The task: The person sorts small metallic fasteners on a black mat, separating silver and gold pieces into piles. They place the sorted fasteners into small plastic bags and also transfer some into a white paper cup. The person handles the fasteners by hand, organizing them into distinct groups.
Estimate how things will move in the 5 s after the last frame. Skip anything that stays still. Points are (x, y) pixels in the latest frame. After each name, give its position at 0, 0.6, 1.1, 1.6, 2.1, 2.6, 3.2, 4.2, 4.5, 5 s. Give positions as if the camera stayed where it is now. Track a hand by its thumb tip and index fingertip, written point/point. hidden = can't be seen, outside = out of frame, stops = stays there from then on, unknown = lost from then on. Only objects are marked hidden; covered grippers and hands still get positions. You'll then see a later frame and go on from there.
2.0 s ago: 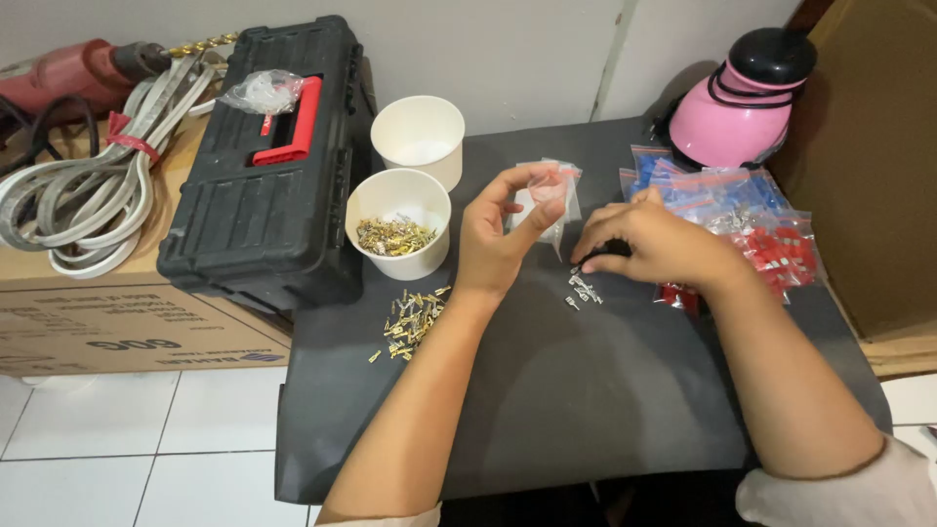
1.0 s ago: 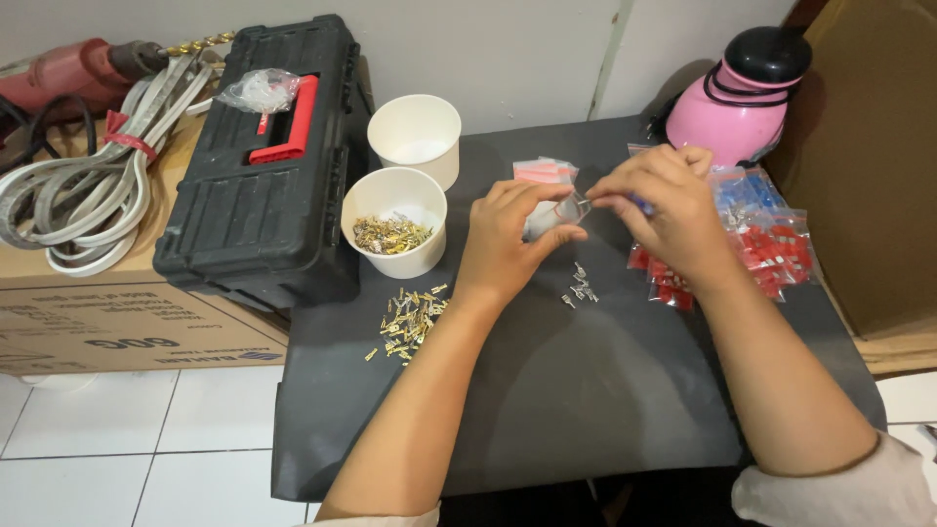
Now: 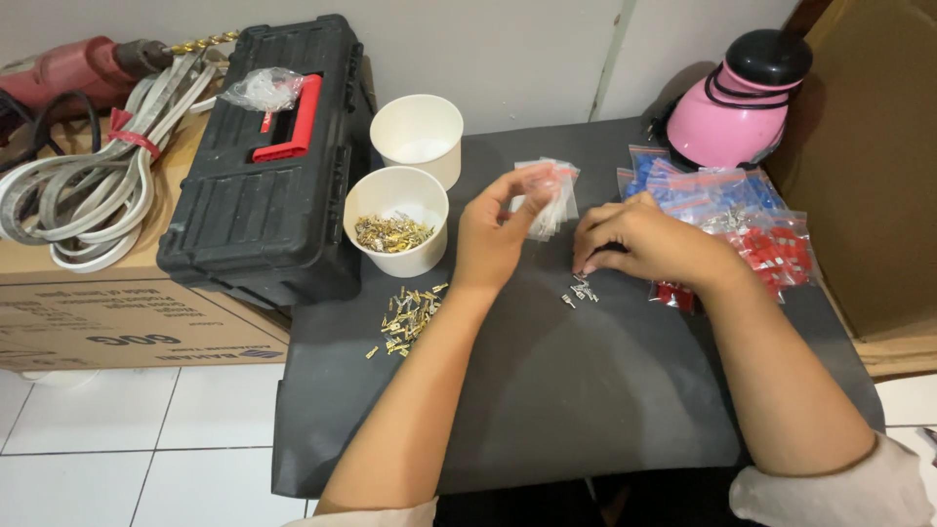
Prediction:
small clear zip bag: (539, 202) (539, 198) (554, 217) (548, 211) (536, 205) (535, 202) (554, 219) (533, 204) (534, 206) (554, 219)
silver fastener: (580, 274) (580, 228) (577, 207) hidden hidden hidden hidden hidden hidden hidden
silver fastener: hidden (579, 278) (579, 278) (579, 278) (578, 280) (577, 217) (568, 207) hidden hidden hidden
silver fastener: hidden hidden hidden hidden hidden (574, 293) (574, 293) (569, 288) (585, 214) (571, 203)
left hand: (552, 189)/(546, 171) (529, 179)/(547, 156) (587, 227)/(577, 187) (568, 208)/(561, 183) (556, 192)/(550, 170) (555, 197)/(546, 171) (580, 225)/(575, 193) (554, 196)/(544, 175) (553, 207)/(541, 180) (573, 230)/(561, 197)
right hand: (580, 275)/(578, 268) (591, 229)/(589, 224) (587, 202)/(586, 200) (583, 215)/(585, 204) (578, 285)/(575, 278) (587, 215)/(582, 214) (588, 199)/(578, 205) (566, 303)/(572, 287) (582, 215)/(590, 206) (575, 200)/(577, 198)

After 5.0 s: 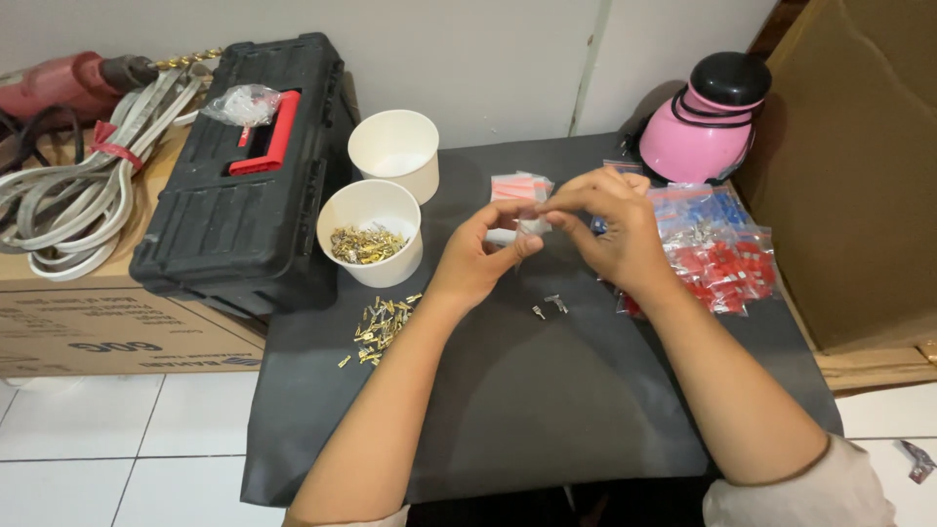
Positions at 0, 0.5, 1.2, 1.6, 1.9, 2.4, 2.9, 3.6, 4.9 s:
small clear zip bag: (527, 231) (505, 222) (526, 223) (516, 225) (508, 222) (507, 221) (528, 230) (510, 223) (530, 237)
silver fastener: (539, 312) (534, 311) (540, 215) hidden hidden hidden hidden hidden hidden
silver fastener: (552, 299) (552, 299) (552, 299) (552, 299) (549, 297) (544, 293) (546, 214) hidden hidden
silver fastener: hidden hidden hidden hidden hidden (554, 298) (554, 298) (554, 298) (542, 213)
left hand: (545, 242)/(535, 210) (527, 226)/(502, 195) (541, 239)/(528, 206) (531, 226)/(520, 198) (525, 218)/(512, 195) (524, 217)/(511, 195) (547, 242)/(537, 209) (529, 222)/(518, 198) (551, 249)/(539, 214)
right hand: (541, 214)/(543, 212) (532, 323)/(534, 308) (539, 217)/(550, 203) (542, 249)/(540, 232) (548, 315)/(551, 292) (537, 297)/(542, 285) (545, 218)/(555, 202) (551, 267)/(551, 254) (551, 212)/(547, 212)

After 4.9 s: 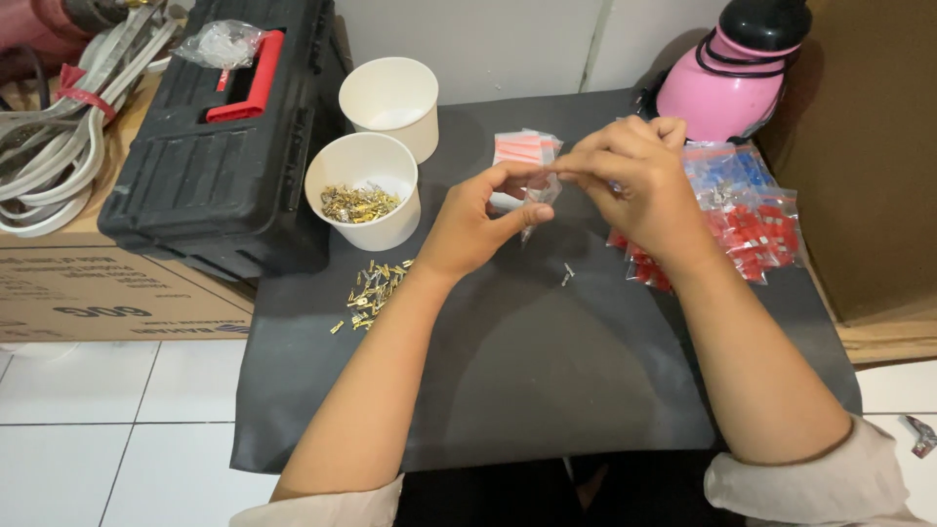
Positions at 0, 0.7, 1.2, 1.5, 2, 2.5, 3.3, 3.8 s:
small clear zip bag: (534, 199) (519, 189) (518, 188) (516, 187) (535, 200) (536, 201) (528, 178) (513, 164)
silver fastener: (567, 275) (566, 278) (550, 267) (563, 174) (543, 180) hidden hidden hidden
left hand: (557, 212)/(544, 174) (543, 188)/(530, 160) (539, 189)/(526, 159) (539, 191)/(526, 161) (556, 212)/(551, 175) (557, 213)/(554, 177) (510, 163)/(539, 151) (493, 144)/(508, 123)
right hand: (559, 171)/(554, 170) (571, 287)/(555, 272) (550, 274)/(551, 267) (560, 181)/(562, 172) (550, 174)/(549, 176) (551, 171)/(552, 167) (573, 148)/(562, 114) (538, 189)/(540, 167)

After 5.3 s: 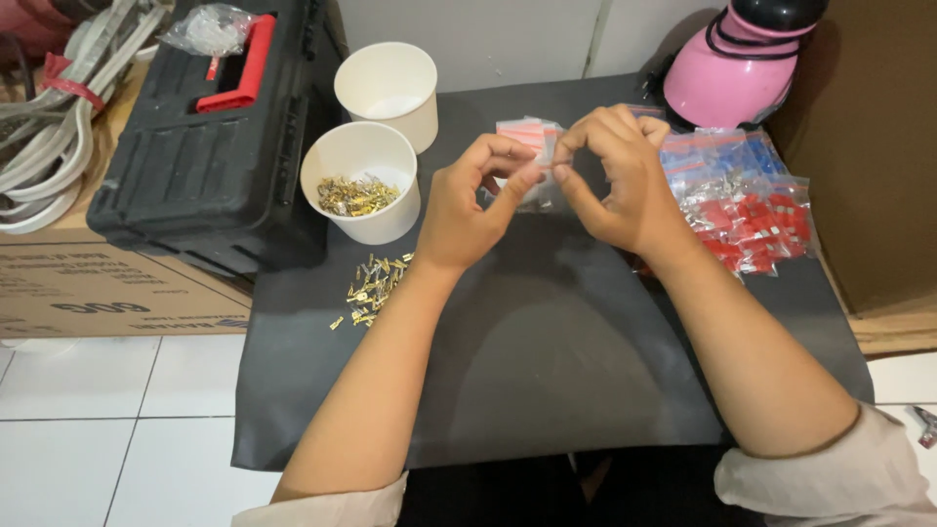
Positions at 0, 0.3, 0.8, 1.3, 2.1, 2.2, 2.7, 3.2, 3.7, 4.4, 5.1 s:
small clear zip bag: (534, 176) (537, 188) (537, 194) (530, 190) (534, 151) (535, 150) (686, 143) (735, 175) (715, 171) (686, 181) (686, 181)
left hand: (536, 169)/(528, 160) (538, 177)/(532, 176) (540, 185)/(533, 185) (543, 175)/(529, 178) (533, 173)/(514, 138) (534, 173)/(506, 129) (664, 158)/(648, 127) (714, 221)/(717, 196) (699, 222)/(699, 201) (786, 236)/(780, 114) (486, 138)/(472, 79)
right hand: (548, 170)/(561, 167) (545, 176)/(556, 173) (542, 190)/(549, 180) (553, 163)/(563, 171) (548, 185)/(580, 90) (551, 186)/(574, 111) (716, 179)/(702, 111) (777, 195)/(753, 172) (750, 186)/(753, 154) (785, 64)/(754, 59) (498, 248)/(461, 212)

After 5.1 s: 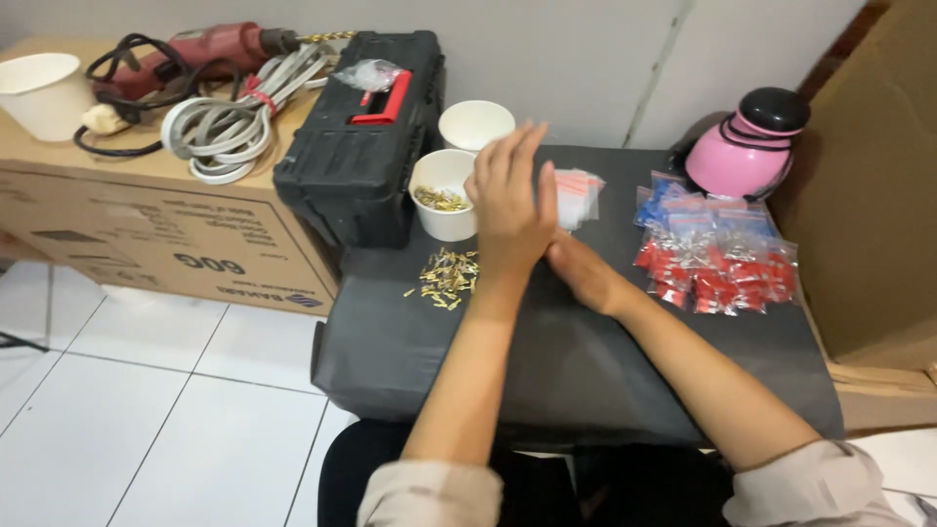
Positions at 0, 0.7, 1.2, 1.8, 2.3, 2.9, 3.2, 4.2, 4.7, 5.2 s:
silver fastener: hidden hidden hidden hidden (513, 258) hidden hidden (594, 271) stops
silver fastener: hidden hidden hidden hidden hidden (520, 256) (533, 259) (581, 271) stops
left hand: (548, 163)/(545, 124) (423, 252)/(431, 248) (425, 259)/(428, 255) (423, 253)/(424, 252) (481, 246)/(480, 248) (522, 262)/(512, 245) (523, 274)/(518, 260) (585, 304)/(568, 269) (579, 316)/(558, 272) (471, 318)/(440, 277)
right hand: (540, 248)/(514, 221) (457, 251)/(452, 245) (438, 260)/(441, 255) (449, 243)/(450, 239) (517, 256)/(519, 252) (531, 246)/(526, 241) (543, 278)/(526, 256) (628, 304)/(652, 252) (587, 306)/(594, 258) (489, 324)/(464, 286)

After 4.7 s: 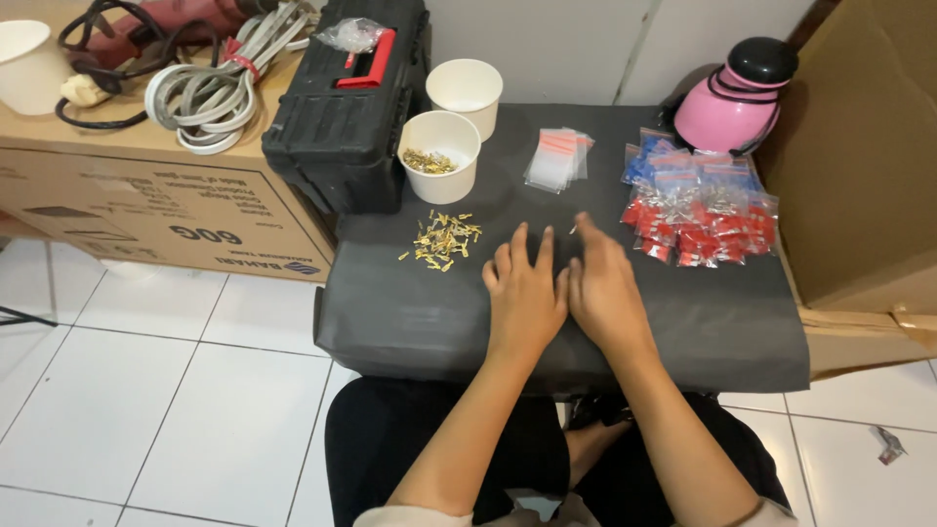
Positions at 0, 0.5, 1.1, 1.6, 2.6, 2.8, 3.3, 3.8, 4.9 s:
silver fastener: hidden hidden hidden hidden (461, 230) (480, 220) (573, 259) stops
silver fastener: hidden hidden hidden hidden (430, 258) (429, 250) (550, 268) (562, 277) (565, 273)
left hand: (568, 274)/(548, 232) (465, 280)/(434, 241) (446, 276)/(417, 252) (440, 277)/(423, 265) (433, 269)/(428, 265) (431, 258)/(428, 257) (548, 272)/(546, 258) (556, 277)/(552, 264) (556, 279)/(557, 278)
right hand: (575, 264)/(581, 217) (482, 284)/(458, 249) (477, 282)/(474, 240) (476, 279)/(472, 237) (466, 231)/(464, 227) (486, 222)/(485, 216) (584, 268)/(580, 259) (612, 269)/(596, 252) (580, 272)/(575, 263)

